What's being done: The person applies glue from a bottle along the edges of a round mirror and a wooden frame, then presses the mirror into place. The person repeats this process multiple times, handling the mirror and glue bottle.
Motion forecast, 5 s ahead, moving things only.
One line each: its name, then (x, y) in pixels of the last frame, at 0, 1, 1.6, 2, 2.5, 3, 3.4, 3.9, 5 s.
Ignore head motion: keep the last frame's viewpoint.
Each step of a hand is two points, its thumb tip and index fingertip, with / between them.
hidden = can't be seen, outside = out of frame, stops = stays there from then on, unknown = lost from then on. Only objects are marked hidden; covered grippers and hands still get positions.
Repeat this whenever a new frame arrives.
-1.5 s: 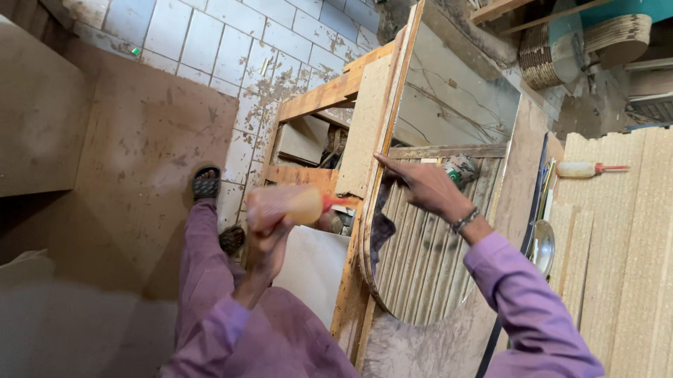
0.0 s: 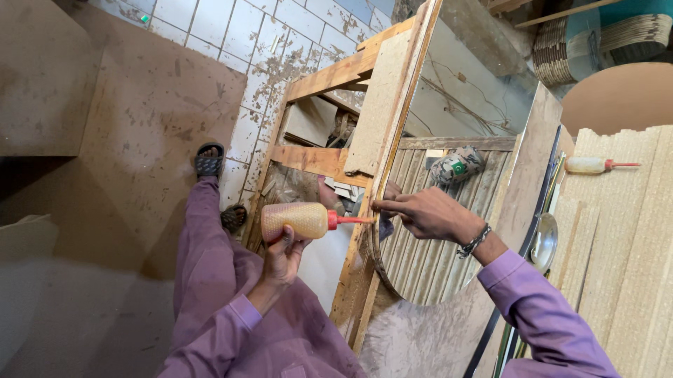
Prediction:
glue bottle with red nozzle: (298, 222) (271, 249) (287, 213) (296, 211) (276, 193) (268, 193) (276, 190) (334, 90) (366, 94)
left hand: (288, 228)/(294, 213) (259, 250)/(276, 243) (278, 211)/(291, 208) (288, 209)/(298, 209) (264, 191)/(280, 192) (257, 189)/(272, 188) (266, 186)/(278, 183) (343, 110)/(322, 81) (367, 102)/(360, 92)
right hand: (412, 220)/(373, 200) (389, 301)/(357, 283) (413, 206)/(377, 200) (410, 194)/(376, 176) (396, 215)/(365, 198) (389, 251)/(363, 254) (390, 253)/(356, 239) (445, 152)/(445, 116) (473, 94)/(445, 58)

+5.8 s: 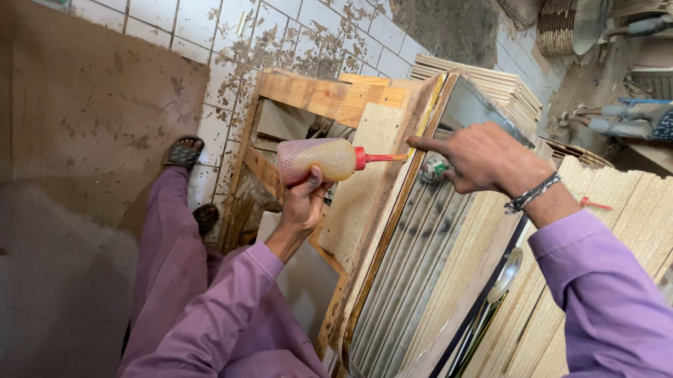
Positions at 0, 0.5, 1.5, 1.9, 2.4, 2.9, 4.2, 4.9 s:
glue bottle with red nozzle: (320, 161) (310, 190) (319, 228) (305, 229) (291, 255) (281, 290) (291, 308) (274, 272)
left hand: (316, 167)/(317, 155) (305, 194)/(306, 182) (336, 245)/(306, 208) (308, 244)/(292, 212) (291, 266)/(279, 239) (276, 303)/(275, 272) (280, 310)/(291, 299) (260, 272)/(276, 262)
right hand: (461, 173)/(411, 137) (445, 197)/(396, 168) (456, 213)/(422, 181) (428, 216)/(391, 178) (403, 263)/(373, 233) (397, 303)/(358, 278) (391, 331)/(340, 317) (392, 268)/(365, 240)

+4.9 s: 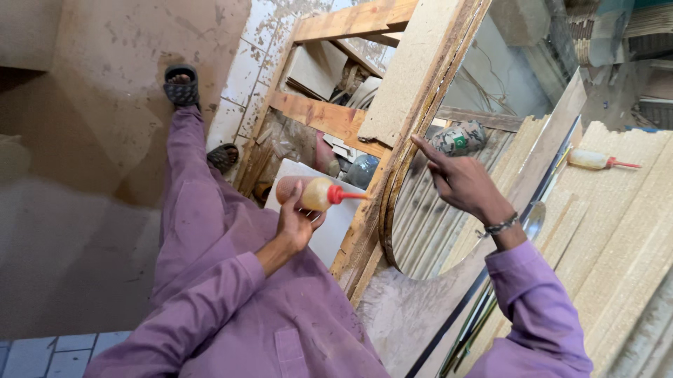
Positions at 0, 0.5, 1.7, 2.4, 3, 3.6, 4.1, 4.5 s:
glue bottle with red nozzle: (307, 193) (328, 150) (342, 133) (349, 121) (355, 134) (338, 147) (338, 142) (344, 147)
left hand: (297, 186)/(308, 189) (320, 141)/(325, 153) (313, 121)/(320, 134) (299, 112)/(311, 122) (285, 125)/(300, 127) (270, 142)/(286, 136) (256, 135)/(276, 126) (254, 136)/(278, 126)
right hand: (436, 174)/(416, 140) (442, 133)/(427, 106) (446, 156)/(418, 132) (456, 167)/(438, 140) (463, 165)/(436, 146) (493, 68)/(544, 4) (478, 45)/outside (470, 82)/(486, 35)

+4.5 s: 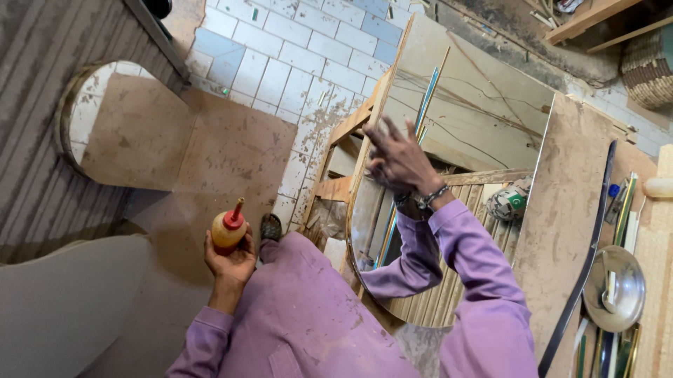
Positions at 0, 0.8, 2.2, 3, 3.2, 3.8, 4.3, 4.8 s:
glue bottle with red nozzle: (227, 229) (240, 178) outside outside stops
arched mirror on wooden backing: (457, 173) (457, 173) (437, 218) (391, 188) (396, 193) (417, 199) (419, 197) (418, 184)
left hand: (206, 231)/(234, 221) (221, 172)/(251, 178) (357, 270)/(349, 267) (291, 144)/(286, 152) (335, 132)/(329, 138) (313, 197)/(342, 196) (312, 185)/(341, 184) (328, 176)/(321, 137)
right hand: (369, 160)/(367, 124) (390, 128)/(369, 108) outside (282, 269)/(295, 269) (306, 251)/(313, 245) (355, 271)/(367, 286) (352, 259)/(366, 266) (352, 255)/(368, 261)

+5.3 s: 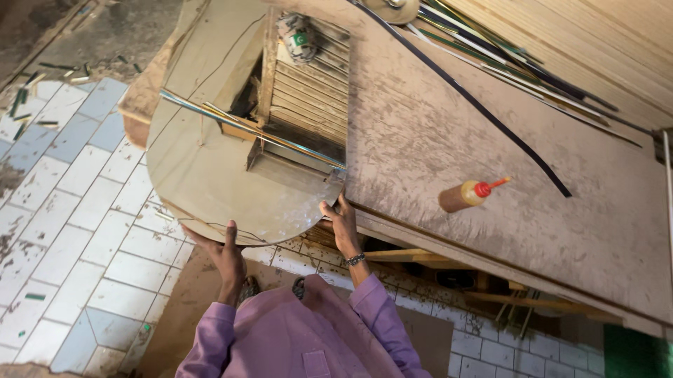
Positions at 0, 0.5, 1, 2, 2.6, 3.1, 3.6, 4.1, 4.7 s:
glue bottle with red nozzle: (463, 196) (463, 196) (463, 196) (463, 196) (369, 193) (124, 313) (56, 270) (90, 262) (149, 305)
arched mirror on wooden backing: (258, 121) (251, 112) (266, 119) (245, 127) (245, 135) stops
left hand: (232, 223)/(182, 223) (216, 205)/(173, 198) (211, 207)/(173, 196) (200, 271)/(172, 267) (252, 253)/(208, 248) (149, 306)/(78, 346) (73, 270)/(55, 276) (97, 268)/(84, 268) (151, 320)/(141, 312)
right hand: (322, 202)/(334, 185) (306, 200)/(327, 187) (303, 216)/(324, 199) (441, 249)/(452, 231) (369, 214)/(365, 171) (150, 280)/(154, 263) (162, 186)/(134, 154) (181, 193)/(160, 171) (202, 203)/(179, 200)

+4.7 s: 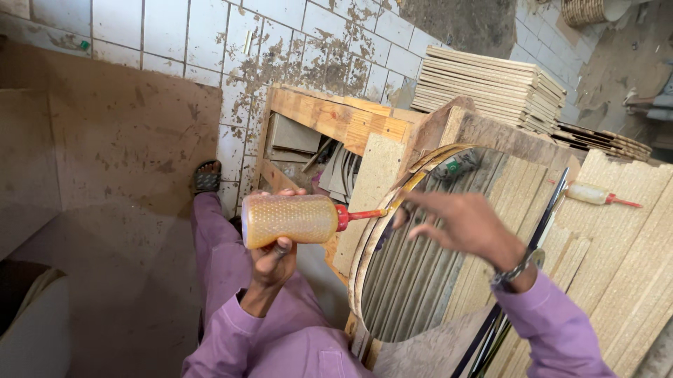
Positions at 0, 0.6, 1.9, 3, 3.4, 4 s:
glue bottle with red nozzle: (292, 219) (279, 265) (281, 257) (243, 236) (258, 215) (256, 201)
left hand: (285, 240)/(268, 192) (265, 270)/(268, 231) (278, 249)/(285, 224) (234, 242)/(241, 212) (242, 213)/(262, 193) (250, 202)/(259, 175)
right hand: (409, 232)/(397, 191) (403, 272)/(374, 227) (411, 279)/(381, 259) (419, 224)/(379, 230) (370, 163)/(394, 115) (391, 212)/(379, 184)

